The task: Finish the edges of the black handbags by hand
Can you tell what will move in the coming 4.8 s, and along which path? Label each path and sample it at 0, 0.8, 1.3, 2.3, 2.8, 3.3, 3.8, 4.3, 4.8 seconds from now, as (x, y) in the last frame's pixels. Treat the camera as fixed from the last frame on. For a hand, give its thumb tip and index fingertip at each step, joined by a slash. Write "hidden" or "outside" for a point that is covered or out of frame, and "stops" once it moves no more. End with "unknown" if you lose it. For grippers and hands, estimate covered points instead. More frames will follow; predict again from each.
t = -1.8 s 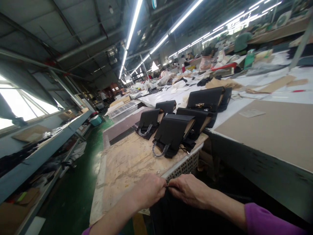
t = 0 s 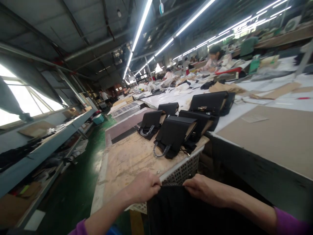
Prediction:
black handbag with fabric lining: (179, 212) (207, 223) outside (236, 217) (236, 217) (240, 220) (242, 222) (245, 226) (247, 229)
left hand: (158, 188)/(161, 194) (169, 190)/(169, 196) (188, 204)/(192, 193) (235, 198)/(239, 204) (233, 197)/(236, 198) (240, 201)/(243, 203) (235, 201)/(239, 204) (233, 204)/(236, 207) (234, 201)/(237, 207)
right hand: (188, 189)/(192, 199) (248, 208)/(243, 219) (248, 222)/(242, 228) (255, 206)/(249, 213) (256, 214)/(246, 206) (256, 216)/(247, 207) (260, 219)/(252, 205) (258, 217)/(248, 204) (256, 216)/(244, 202)

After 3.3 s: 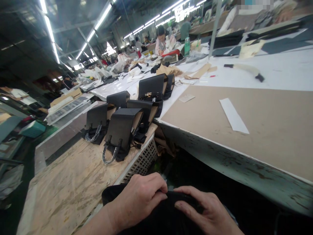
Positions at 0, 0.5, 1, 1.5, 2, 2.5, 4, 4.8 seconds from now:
black handbag with fabric lining: (161, 219) (163, 220) (166, 221) (167, 225) (163, 222) (152, 219) (165, 221) (173, 221)
left hand: (164, 194)/(166, 196) (161, 195)/(163, 197) (160, 197)/(163, 199) (160, 196)/(162, 201) (164, 198)/(167, 194) (146, 202)/(147, 202) (156, 200)/(153, 206) (171, 198)/(178, 197)
right hand: (175, 203)/(171, 195) (177, 206)/(172, 194) (177, 203)/(171, 193) (176, 202)/(168, 191) (173, 195)/(172, 202) (172, 191)/(173, 200) (175, 193)/(175, 198) (181, 205)/(180, 208)

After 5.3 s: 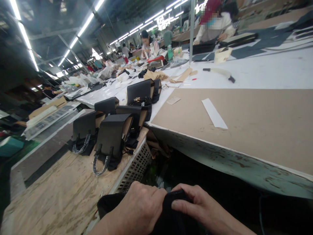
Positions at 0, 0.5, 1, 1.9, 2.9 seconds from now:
black handbag with fabric lining: (167, 221) (170, 225) (177, 229) (151, 209) (140, 229)
left hand: (161, 200)/(162, 206) (167, 202)/(172, 198) (168, 209)/(167, 213) (145, 188)/(149, 190) (112, 204)/(115, 203)
right hand: (171, 201)/(170, 204) (171, 210)/(173, 213) (172, 212)/(173, 220) (175, 190)/(178, 198) (156, 200)/(159, 210)

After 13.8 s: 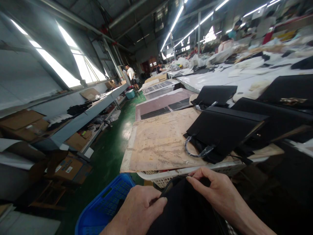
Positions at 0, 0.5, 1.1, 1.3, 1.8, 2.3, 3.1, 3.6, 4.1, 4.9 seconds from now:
black handbag with fabric lining: (186, 212) (185, 207) (182, 201) (182, 201) (182, 196) (184, 198) (187, 201) (196, 202) (204, 202) (201, 210)
left hand: (163, 198)/(153, 212) (167, 192)/(160, 205) (168, 185)/(165, 198) (169, 184)/(165, 195) (176, 179)/(187, 184) (176, 183)/(186, 182) (182, 186)/(181, 190) (188, 181)/(187, 187) (191, 183)/(190, 190) (202, 179)/(199, 186)
right hand: (189, 175)/(193, 184) (189, 177)/(193, 185) (189, 176)/(192, 184) (189, 176)/(193, 184) (189, 175)/(193, 184) (192, 177)/(196, 186) (192, 179)/(197, 187) (199, 184)/(200, 188) (209, 182)/(211, 188) (204, 178)/(215, 174)

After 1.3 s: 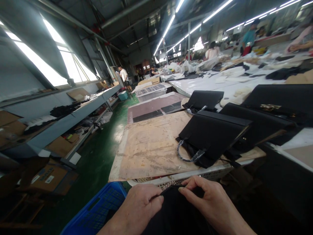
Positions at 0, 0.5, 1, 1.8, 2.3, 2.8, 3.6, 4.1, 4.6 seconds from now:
black handbag with fabric lining: (175, 215) (175, 209) (177, 212) (179, 215) (189, 215) (198, 215) (195, 226) outside outside
left hand: (160, 196)/(156, 210) (168, 190)/(180, 196) (168, 194)/(179, 192) (174, 198)/(173, 202) (181, 191)/(180, 198) (184, 193)/(183, 201) (195, 189)/(192, 196) (214, 205)/(205, 209) (202, 219)/(198, 223)
right hand: (182, 186)/(186, 194) (182, 184)/(186, 194) (185, 187)/(189, 196) (185, 188)/(190, 197) (192, 194)/(193, 199) (202, 191)/(204, 198) (197, 187)/(208, 182) unknown

